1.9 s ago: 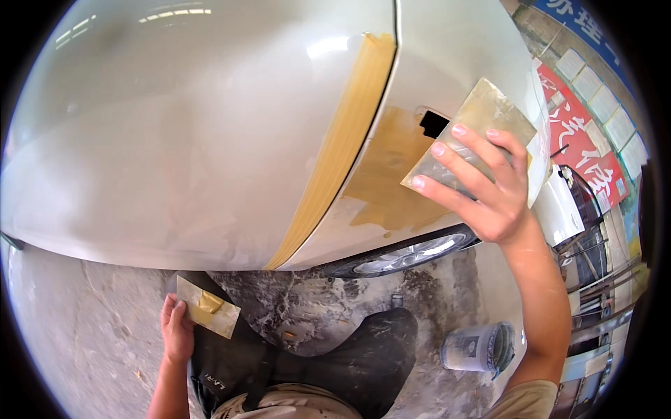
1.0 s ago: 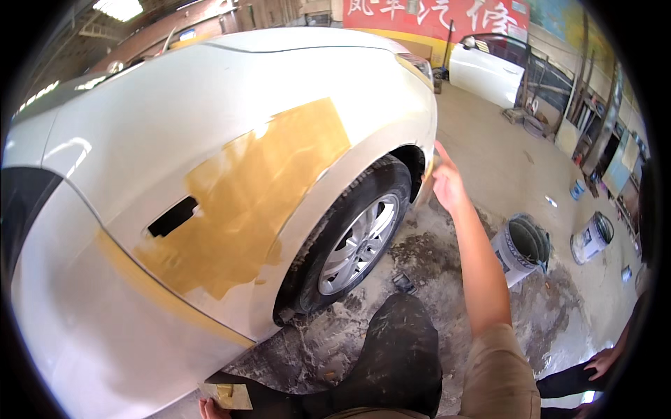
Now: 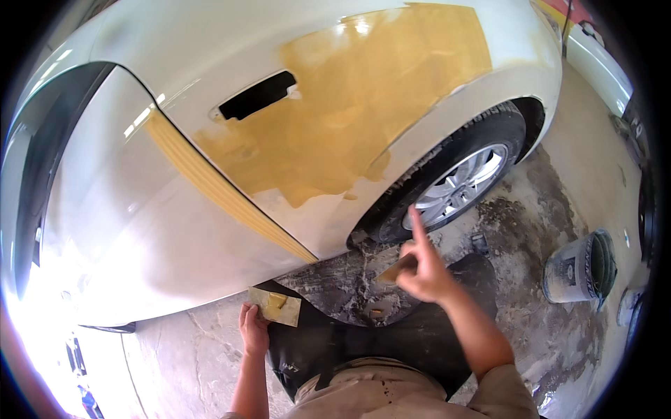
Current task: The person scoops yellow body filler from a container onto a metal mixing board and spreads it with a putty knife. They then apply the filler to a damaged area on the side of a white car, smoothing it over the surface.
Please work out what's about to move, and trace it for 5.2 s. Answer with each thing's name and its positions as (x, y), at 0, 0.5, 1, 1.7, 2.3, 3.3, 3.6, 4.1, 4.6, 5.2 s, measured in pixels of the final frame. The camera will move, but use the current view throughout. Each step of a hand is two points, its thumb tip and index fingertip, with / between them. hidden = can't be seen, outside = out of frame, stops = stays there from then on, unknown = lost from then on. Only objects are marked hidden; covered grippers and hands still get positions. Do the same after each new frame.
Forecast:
metal putty spreader: (396, 272) (367, 280) (404, 184) (289, 143) (323, 188) (353, 223) (357, 233) (370, 211) (400, 187) (367, 230)
right hand: (408, 274)/(418, 206) (376, 282)/(368, 260) (410, 215)/(401, 192) (290, 154)/(265, 138) (310, 204)/(292, 194) (344, 234)/(322, 226) (359, 249)/(332, 234) (357, 219)/(335, 211) (402, 204)/(392, 184) (353, 238)/(340, 230)

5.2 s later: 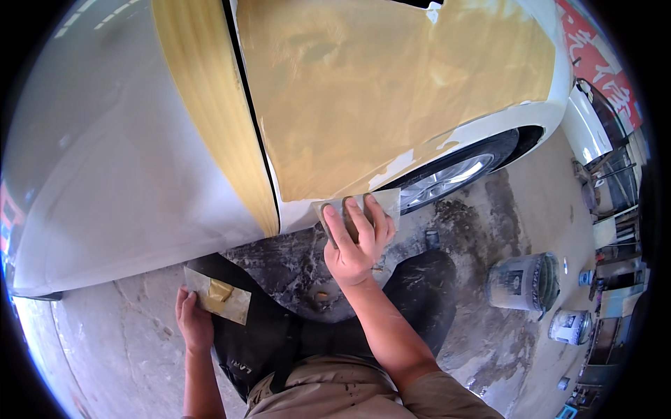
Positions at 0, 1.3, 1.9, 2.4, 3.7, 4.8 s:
metal putty spreader: (360, 214) (369, 313) (513, 183) (509, 135) (476, 200) (531, 121)
metal mixing board with yellow filler: (217, 295) (311, 300) (293, 303) (291, 290) (228, 229) (269, 266)
left hand: (191, 295)/(192, 286) (270, 291)/(274, 280) (252, 285)/(258, 273) (246, 285)/(245, 275) (199, 271)/(185, 252) (234, 289)/(226, 272)
right hand: (338, 220)/(328, 209) (382, 312)/(370, 294) (504, 194)/(514, 179) (489, 152)/(484, 133) (450, 222)/(453, 207) (510, 131)/(506, 113)

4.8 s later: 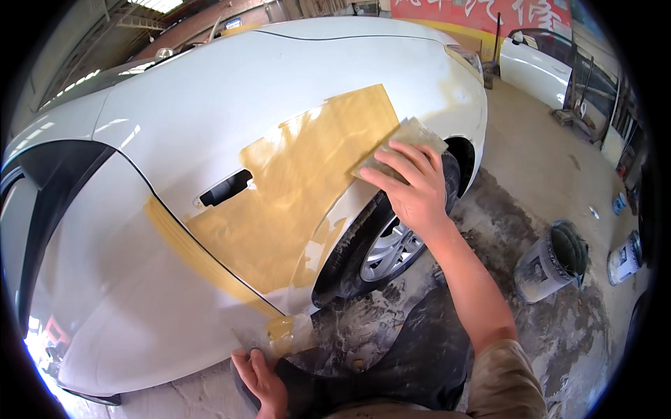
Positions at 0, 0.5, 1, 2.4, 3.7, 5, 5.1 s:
metal putty spreader: (401, 157) (410, 227) (348, 238) (290, 259) (282, 250) (290, 246) (277, 241)
metal mixing board with yellow filler: (275, 337) (290, 360) (307, 364) (301, 395) (303, 399) (307, 402) (308, 402)
left hand: (253, 354)/(247, 346) (258, 357)/(259, 351) (298, 346)/(305, 346) (303, 380)/(309, 380) (305, 384)/(311, 386) (310, 387)/(315, 388) (311, 388)/(316, 388)
right hand: (392, 177)/(370, 171) (400, 245)/(391, 242) (343, 273)/(326, 269) (294, 287)/(280, 292) (293, 275)/(277, 285) (303, 268)/(288, 280) (292, 265)/(279, 277)

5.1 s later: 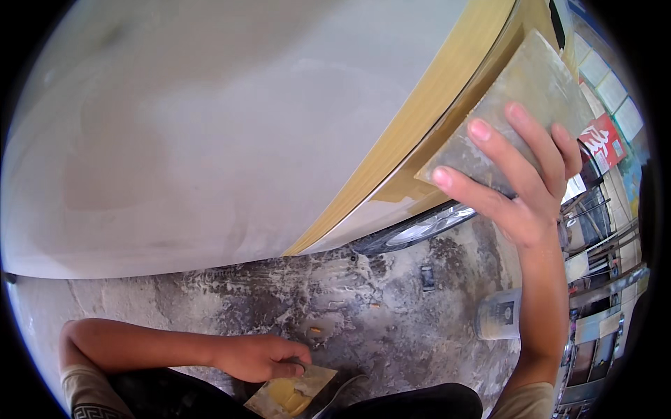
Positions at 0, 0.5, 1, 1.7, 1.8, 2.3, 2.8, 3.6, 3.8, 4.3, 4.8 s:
metal putty spreader: (508, 126) (502, 113) (500, 113) (443, 188) (433, 187) (426, 185) (434, 189) (427, 220) (401, 215) (394, 211) (422, 224)
right hand: (464, 173)/(445, 177) (455, 160)/(434, 163) (462, 158)/(443, 160) (404, 217)/(381, 218) (397, 216)/(374, 218) (387, 217)/(367, 214) (396, 213)/(378, 214) (387, 244)/(372, 239) (361, 243)/(347, 235) (358, 235)/(342, 229) (388, 235)/(377, 234)

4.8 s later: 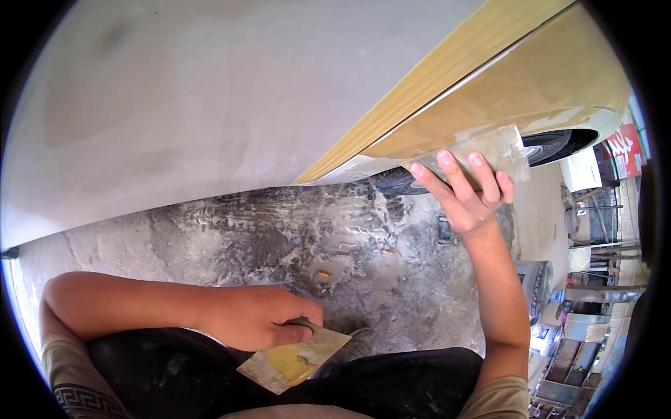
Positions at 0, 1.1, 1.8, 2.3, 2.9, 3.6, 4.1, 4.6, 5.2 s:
metal putty spreader: (470, 162) (430, 223) (380, 231) (311, 261) (277, 279) (420, 213) (425, 173) (424, 162) (423, 155)
metal mixing board with yellow filler: (294, 358) (299, 315) (240, 270) (219, 247) (187, 239) (139, 239) (225, 265) (222, 260) (221, 251)
left hand: (313, 339)/(317, 332) (253, 294)/(259, 270) (169, 256)/(174, 218) (129, 269)/(127, 220) (149, 310)/(129, 258) (70, 272)/(71, 209) (197, 275)/(193, 262) (195, 264)/(183, 258) (194, 257)/(179, 251)
right hand: (427, 169)/(417, 165) (451, 243)/(456, 226) (412, 248)/(409, 211) (350, 258)/(340, 228) (236, 331)/(249, 308) (363, 226)/(362, 220) (372, 196)/(361, 185) (372, 187)/(360, 176) (375, 187)/(360, 171)

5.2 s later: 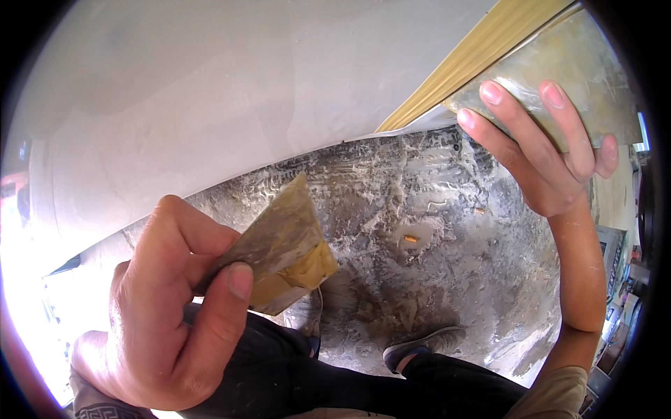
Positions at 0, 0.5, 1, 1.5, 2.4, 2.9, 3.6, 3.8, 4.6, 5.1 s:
metal putty spreader: (545, 89) (558, 110) (520, 105) (512, 102) (535, 127) (501, 132) (483, 113) (486, 114) (543, 161) (609, 127)
metal mixing board with yellow filler: (279, 251) (277, 259) (276, 269) (273, 268) (285, 267) (275, 279) (260, 274) (270, 262) (278, 276) (289, 272)
left hand: (236, 267)/(214, 259) (239, 277)/(216, 265) (234, 287)/(207, 268) (228, 290)/(205, 268) (237, 295)/(208, 273) (224, 307)/(200, 283) (220, 303)/(186, 280) (233, 286)/(197, 267) (217, 279)/(197, 278) (240, 277)/(218, 257)
right hand: (487, 133)/(468, 110) (520, 141)/(507, 117) (464, 143)/(454, 133) (453, 135)/(450, 127) (501, 143)/(488, 131) (454, 157)/(444, 147) (433, 142)/(426, 133) (435, 142)/(428, 133) (493, 167)/(492, 159) (591, 142)/(607, 112)

